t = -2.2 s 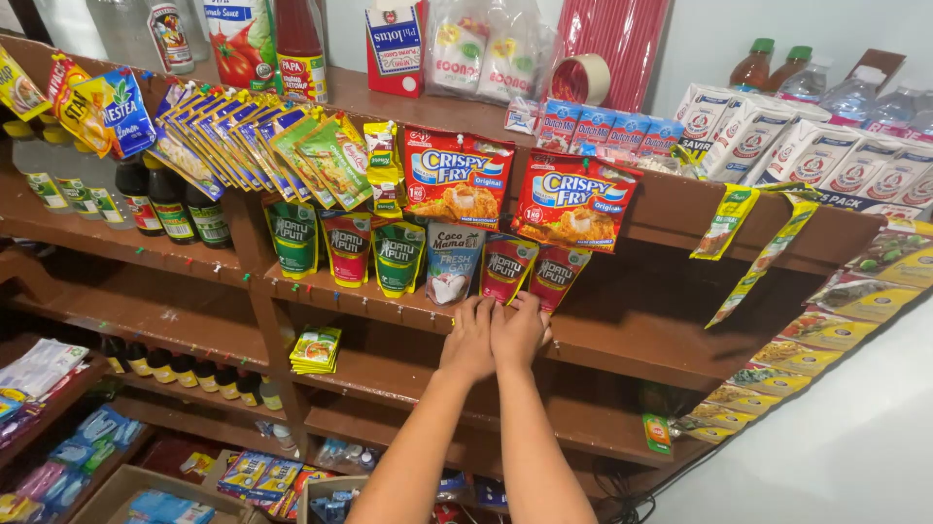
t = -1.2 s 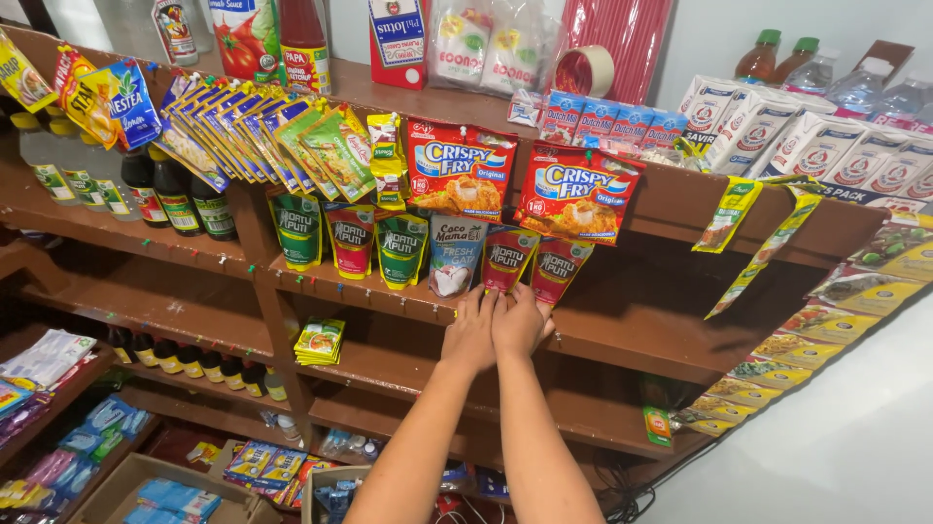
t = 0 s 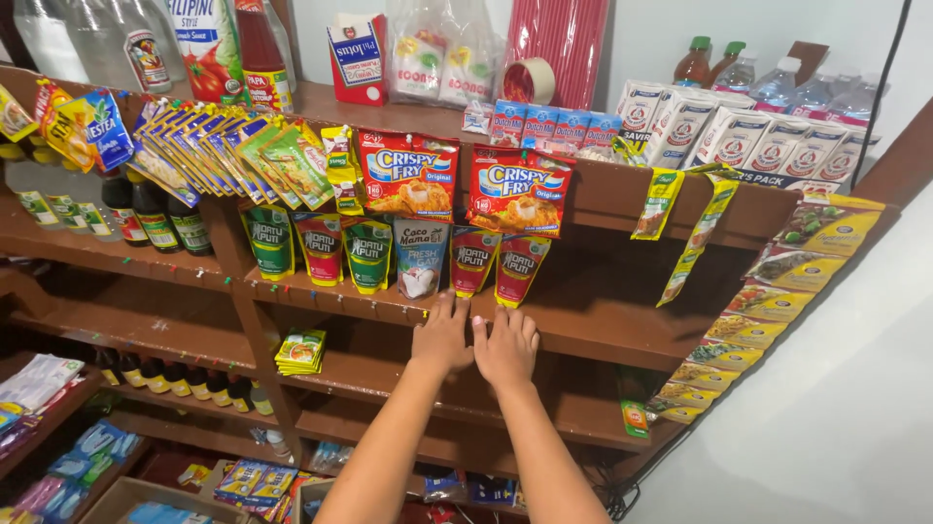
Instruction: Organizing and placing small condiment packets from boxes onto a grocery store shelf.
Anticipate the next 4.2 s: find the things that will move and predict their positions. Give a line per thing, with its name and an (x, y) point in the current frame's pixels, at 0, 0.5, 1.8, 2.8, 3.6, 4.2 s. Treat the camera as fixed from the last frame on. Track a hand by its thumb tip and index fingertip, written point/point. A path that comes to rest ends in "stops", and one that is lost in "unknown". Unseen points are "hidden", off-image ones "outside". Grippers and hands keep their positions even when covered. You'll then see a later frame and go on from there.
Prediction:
left hand: (474, 345)/(463, 297) (426, 439)/(413, 409) outside outside outside outside
right hand: (477, 321)/(499, 307) (470, 401)/(471, 388) outside outside outside outside

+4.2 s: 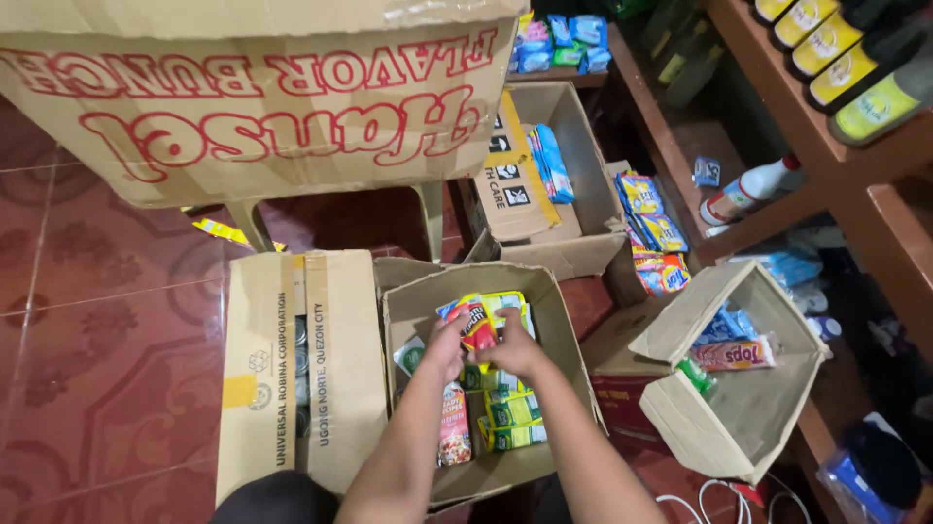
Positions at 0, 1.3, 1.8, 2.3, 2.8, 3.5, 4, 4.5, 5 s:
red Datu Puti pouch: (475, 325) (464, 304) (480, 293) (475, 274) (500, 290) (565, 267) outside hidden hidden
left hand: (467, 311)/(477, 310) (428, 282)/(445, 280) (443, 278)/(476, 275) (439, 258)/(479, 259) (461, 271)/(498, 267) (513, 244)/(554, 253) outside unknown
right hand: (475, 362)/(494, 324) (499, 305)/(463, 300) (512, 292)/(493, 278) (526, 274)/(496, 264) (543, 285)/(514, 275) (636, 270)/(575, 248) unknown

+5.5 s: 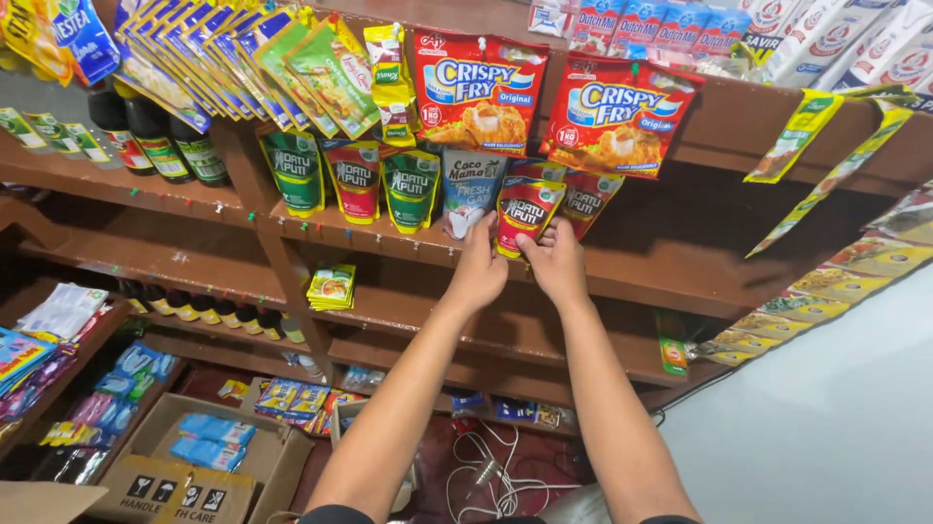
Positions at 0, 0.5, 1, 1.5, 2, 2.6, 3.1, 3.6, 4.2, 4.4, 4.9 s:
red Datu Puti pouch: (525, 215) (527, 211) (527, 212) (517, 207) (523, 203) (517, 201) (515, 200) (508, 196) (508, 196) (508, 196) hidden
left hand: (499, 252)/(491, 212) (505, 262)/(501, 223) (510, 188)/(526, 155) (503, 176)/(505, 161) (505, 237)/(501, 221) (506, 256)/(502, 240) (506, 262)/(504, 241) (421, 344)/(426, 330) outside outside outside
right hand: (520, 236)/(538, 218) (514, 242)/(524, 228) (509, 246)/(523, 228) (508, 244)/(523, 226) (511, 241)/(528, 225) (509, 243)/(527, 225) (509, 246)/(527, 223) (486, 333)/(478, 313) (332, 481)/(300, 468) outside/(261, 521) outside

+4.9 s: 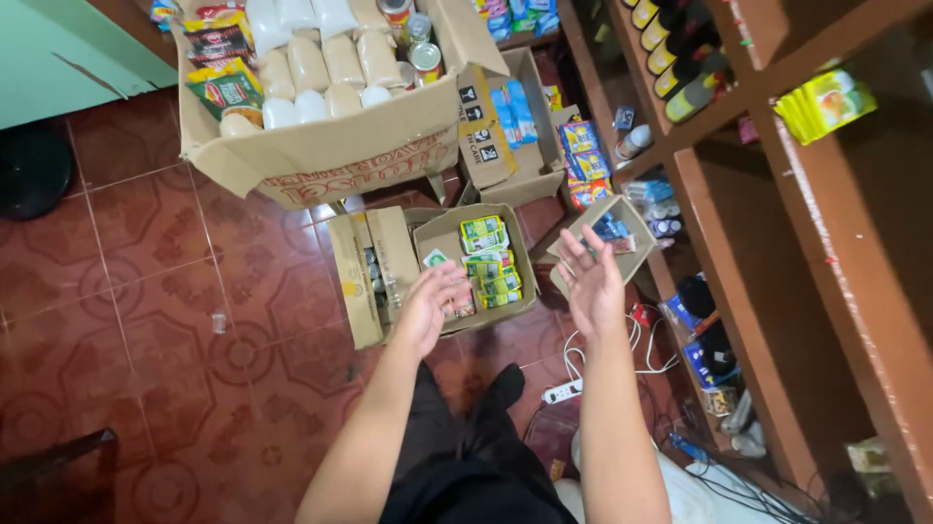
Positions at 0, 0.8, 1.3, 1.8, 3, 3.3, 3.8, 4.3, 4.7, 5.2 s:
red Datu Puti pouch: hidden (485, 248) (490, 261) (485, 242) (476, 249) (468, 247) (469, 251) (472, 247) (480, 244) (464, 222)
left hand: (436, 269)/(453, 261) (475, 270)/(480, 268) (479, 273)/(478, 262) (467, 254)/(469, 240) (469, 241)/(468, 234) (456, 224)/(455, 227) (457, 226)/(469, 231) (452, 221)/(472, 228) (457, 239)/(480, 239) (442, 215)/(462, 208)
right hand: (612, 242)/(584, 223) (503, 261)/(501, 256) (506, 262)/(516, 261) (498, 247)/(503, 236) (472, 248)/(469, 239) (464, 262)/(463, 246) (489, 243)/(466, 243) (493, 242)/(466, 243) (501, 246)/(478, 237) (488, 219)/(462, 210)

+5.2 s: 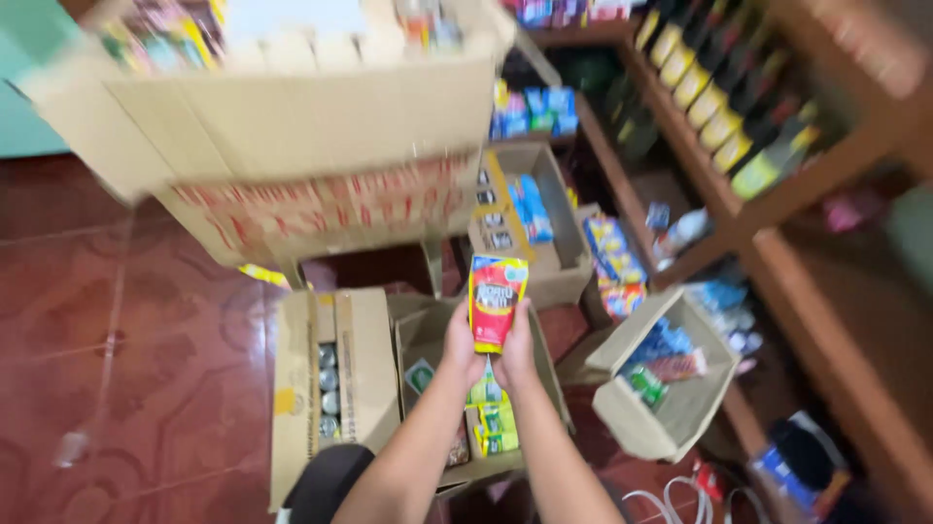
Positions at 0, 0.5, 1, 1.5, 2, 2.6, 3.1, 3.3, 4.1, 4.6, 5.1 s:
red Datu Puti pouch: (496, 303) (645, 195) outside hidden hidden hidden hidden hidden hidden hidden hidden
left hand: (468, 294)/(492, 286) (582, 188)/(632, 185) outside unknown
right hand: (529, 298)/(493, 288) (750, 183)/(647, 164) unknown

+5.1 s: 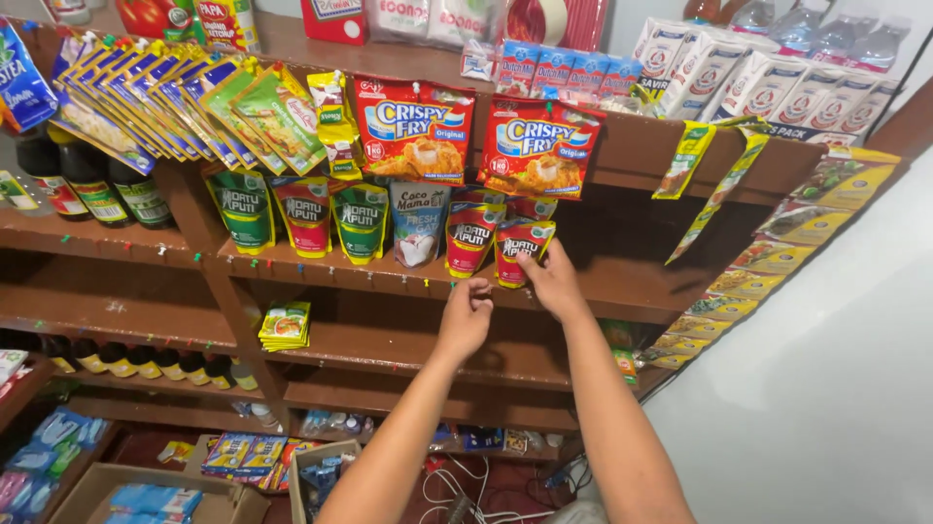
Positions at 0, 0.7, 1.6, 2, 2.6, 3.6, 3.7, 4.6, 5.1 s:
left hand: (489, 302)/(485, 284) (505, 305)/(501, 273) (497, 299)/(498, 273) (495, 301)/(496, 274) (497, 303)/(496, 275) (336, 511)/(333, 510) outside outside outside
right hand: (520, 254)/(525, 239) (520, 274)/(531, 261) (515, 276)/(526, 258) (517, 280)/(529, 261) (523, 285)/(545, 258) (411, 443)/(399, 437) (381, 464)/(369, 462) outside outside

